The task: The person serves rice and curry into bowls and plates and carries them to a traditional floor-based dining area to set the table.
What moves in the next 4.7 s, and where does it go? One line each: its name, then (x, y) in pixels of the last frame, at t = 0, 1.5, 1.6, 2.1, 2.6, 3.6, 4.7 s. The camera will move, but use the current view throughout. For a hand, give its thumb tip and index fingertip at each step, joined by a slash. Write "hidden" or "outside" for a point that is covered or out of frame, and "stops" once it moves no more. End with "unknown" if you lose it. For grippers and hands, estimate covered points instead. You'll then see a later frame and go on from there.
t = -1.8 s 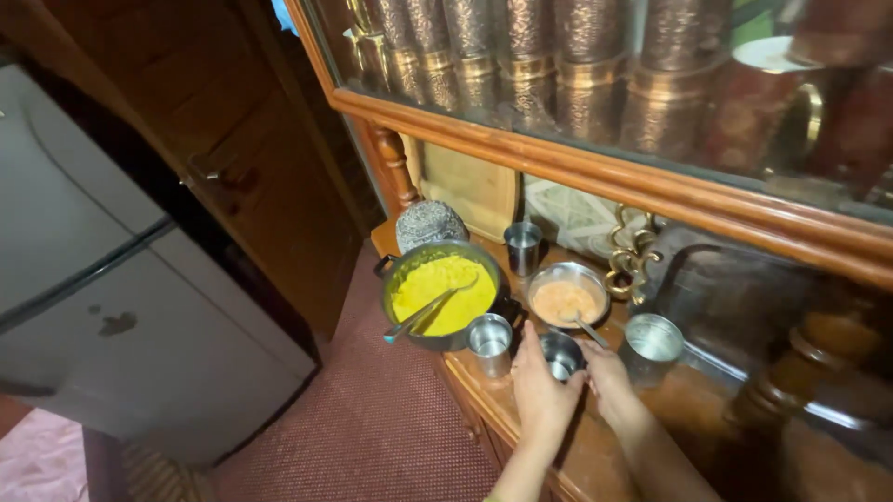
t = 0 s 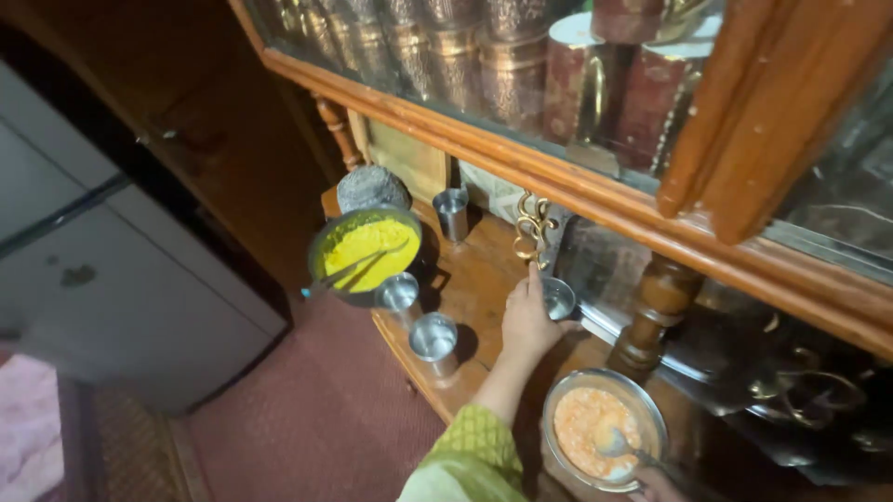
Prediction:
steel bowl of orange chutney: (603, 430) outside outside hidden hidden hidden hidden
steel spoon: (642, 455) outside outside hidden hidden hidden hidden
right hand: (636, 476)/(635, 465) outside outside unknown

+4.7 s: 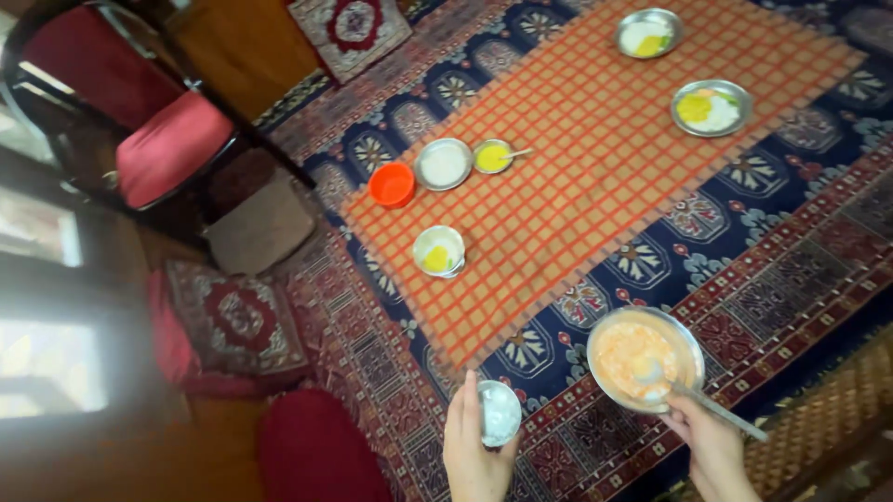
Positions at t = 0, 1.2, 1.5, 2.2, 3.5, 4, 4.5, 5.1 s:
steel bowl of orange chutney: (645, 358) (571, 260) (567, 254) stops
steel spoon: (694, 396) (591, 262) (569, 260) (570, 259) hidden hidden hidden hidden
steel tumbler: (495, 414) (531, 277) (535, 276) (544, 265) (672, 42) (636, 75) stops
left hand: (521, 429)/(468, 372) (541, 285)/(521, 257) (544, 286)/(526, 255) (555, 272)/(534, 243) (688, 42)/(668, 22) (647, 76)/(632, 61) (672, 76)/(651, 58) outside
right hand: (674, 398)/(679, 400) (594, 263)/(600, 260) (568, 261)/(567, 262) (579, 281)/(575, 259) (827, 61)/(831, 52) (739, 53)/(737, 42) (740, 46)/(739, 33) outside

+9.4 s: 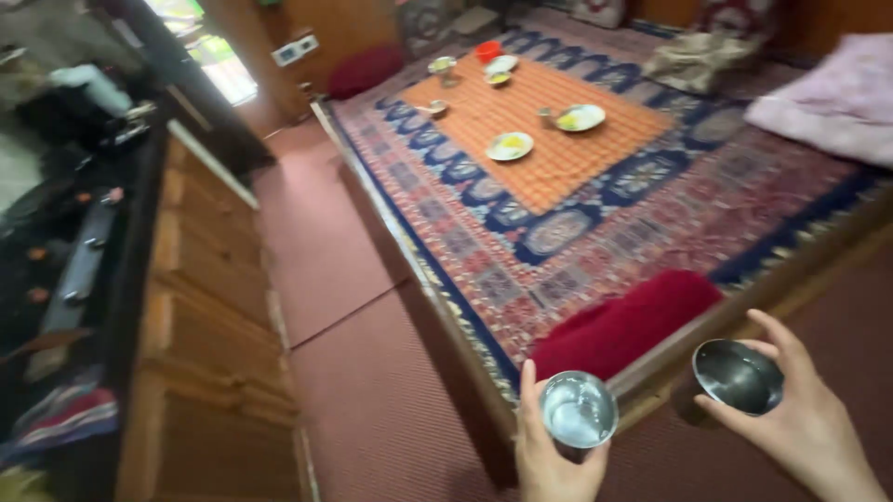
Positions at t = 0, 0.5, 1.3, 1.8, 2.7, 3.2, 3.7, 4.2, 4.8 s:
steel tumbler: (734, 379) (433, 260) (303, 125) (293, 78) (295, 40) (312, 17) outside (364, 17) (428, 85)
steel tumbler: (578, 413) (341, 303) (247, 163) (243, 108) (260, 39) (290, 9) outside (357, 11) (406, 58)
left hand: (603, 431)/(521, 362) (360, 316)/(302, 280) (258, 171)/(227, 147) (253, 114)/(229, 97) (262, 46)/(256, 28) (289, 15)/outside outside (356, 18)/(363, 0) (401, 64)/(412, 53)
right hand: (707, 397)/(766, 309) (422, 279)/(434, 216) (299, 136)/(304, 100) (291, 87)/(293, 61) (289, 44)/(292, 37) (305, 20)/(308, 15) outside (360, 21)/(372, 7) (424, 87)/(436, 79)

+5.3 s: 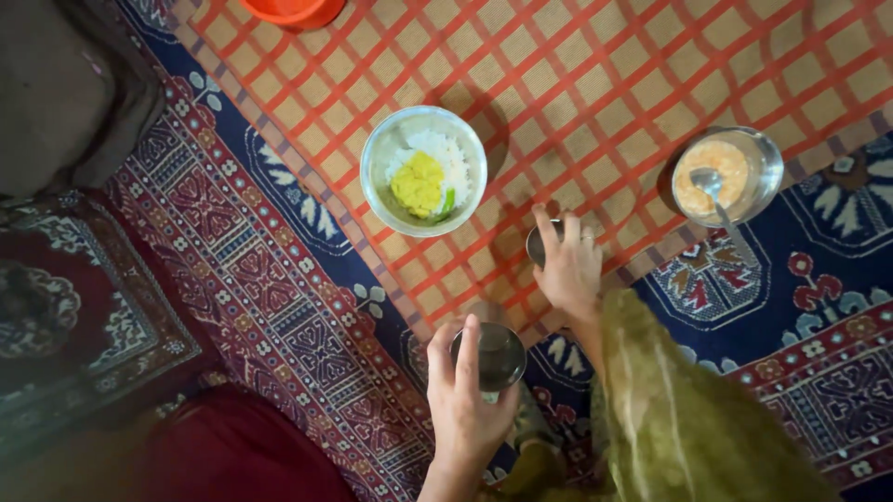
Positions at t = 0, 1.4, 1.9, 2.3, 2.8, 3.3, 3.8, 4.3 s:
steel tumbler: (488, 357) outside outside stops
left hand: (510, 377)/(469, 317) (515, 6)/outside (693, 18)/outside unknown
right hand: (538, 270)/(540, 207) outside outside unknown

